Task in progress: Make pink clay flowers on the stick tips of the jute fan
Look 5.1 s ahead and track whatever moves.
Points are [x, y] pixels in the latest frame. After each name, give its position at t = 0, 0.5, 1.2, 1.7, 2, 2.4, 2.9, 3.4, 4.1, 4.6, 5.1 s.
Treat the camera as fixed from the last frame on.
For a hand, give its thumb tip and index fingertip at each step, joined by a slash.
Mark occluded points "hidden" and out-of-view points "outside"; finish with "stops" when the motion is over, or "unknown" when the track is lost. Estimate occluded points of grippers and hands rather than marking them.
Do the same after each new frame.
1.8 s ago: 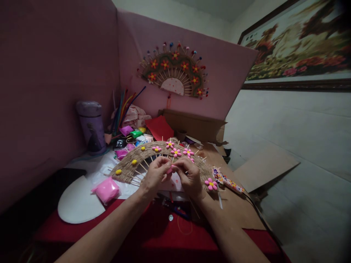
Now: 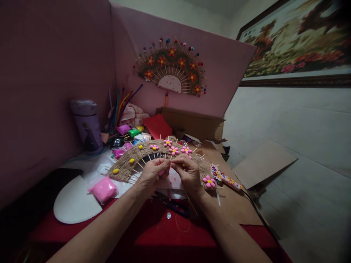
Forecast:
left hand: [173, 159]/[168, 167] [172, 163]/[171, 158] [169, 158]/[170, 162] [172, 158]/[167, 168] stops

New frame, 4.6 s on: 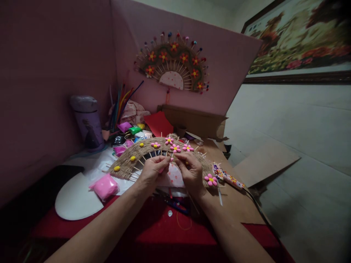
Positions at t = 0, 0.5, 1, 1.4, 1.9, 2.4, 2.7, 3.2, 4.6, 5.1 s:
thin wooden skewer: [194, 202] [194, 203] [194, 203] [194, 203] [194, 203] [189, 173] stops
small pink clay petal: [172, 159] [172, 161] [172, 160] [173, 158] [173, 158] [151, 146] stops
left hand: [173, 158]/[170, 164] [172, 155]/[170, 164] [172, 157]/[170, 164] [175, 159]/[173, 163] [175, 159]/[173, 162] [151, 147]/[150, 147] [153, 147]/[152, 147] [152, 147]/[150, 148] [150, 150]/[152, 148] [148, 147]/[150, 142]
right hand: [176, 160]/[173, 157] [173, 161]/[171, 161] [175, 161]/[173, 161] [177, 159]/[173, 157] [176, 160]/[173, 159] [175, 163]/[169, 159] [173, 165]/[167, 161] [173, 166]/[166, 162] stops

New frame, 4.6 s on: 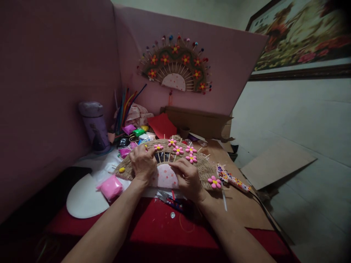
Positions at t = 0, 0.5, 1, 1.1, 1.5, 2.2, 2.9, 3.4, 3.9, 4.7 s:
pink clay lump: hidden hidden hidden hidden [148, 149] [171, 166] [173, 163] [173, 164] [170, 162] [171, 165]
thin wooden skewer: [192, 176] [192, 176] [192, 176] [192, 176] [195, 203] stops
left hand: [153, 152]/[156, 150] [151, 149]/[153, 144] [152, 150]/[157, 146] [152, 151]/[158, 147] [152, 147]/[149, 140] [175, 159]/[172, 161] [174, 160]/[171, 159] [174, 160]/[172, 159] [170, 155]/[168, 156] [173, 158]/[171, 161]
right hand: [175, 169]/[167, 165] [174, 169]/[167, 165] [174, 169]/[167, 165] [174, 169]/[167, 165] [178, 163]/[173, 160] [175, 164]/[172, 166] [175, 164]/[172, 165] [175, 164]/[172, 165] [176, 162]/[175, 163] [177, 161]/[176, 162]

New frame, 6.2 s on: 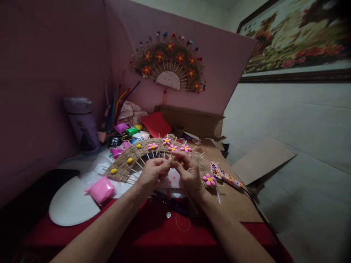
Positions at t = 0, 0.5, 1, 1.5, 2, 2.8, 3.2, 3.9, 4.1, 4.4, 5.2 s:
right hand: [173, 161]/[172, 156] [173, 162]/[171, 161] [171, 162]/[169, 158] [171, 163]/[169, 160] stops

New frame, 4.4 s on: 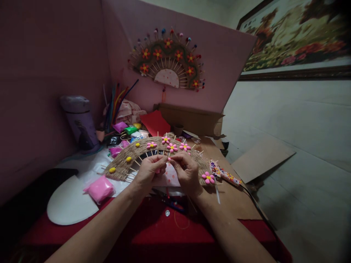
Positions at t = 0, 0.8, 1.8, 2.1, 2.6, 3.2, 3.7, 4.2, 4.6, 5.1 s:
small pink clay petal: [169, 159] [168, 159] [156, 148] [153, 149] stops
left hand: [169, 156]/[166, 164] [168, 154]/[164, 165] [157, 161]/[161, 159] [143, 153]/[140, 151] [143, 153]/[141, 152] [144, 155]/[142, 154] [145, 154]/[141, 153] [147, 154]/[143, 153] stops
right hand: [171, 160]/[170, 161] [171, 161]/[169, 161] [159, 147]/[159, 150] [154, 148]/[155, 149] [153, 148]/[155, 149] [153, 148]/[155, 148] [156, 153]/[154, 151] [154, 158]/[151, 149] [156, 156]/[153, 148] [153, 158]/[151, 148]

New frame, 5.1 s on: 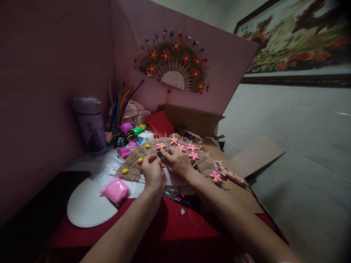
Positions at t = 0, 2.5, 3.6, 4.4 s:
right hand: [164, 159]/[161, 149] [163, 154]/[162, 151] [164, 152]/[159, 148] [177, 143]/[170, 137]

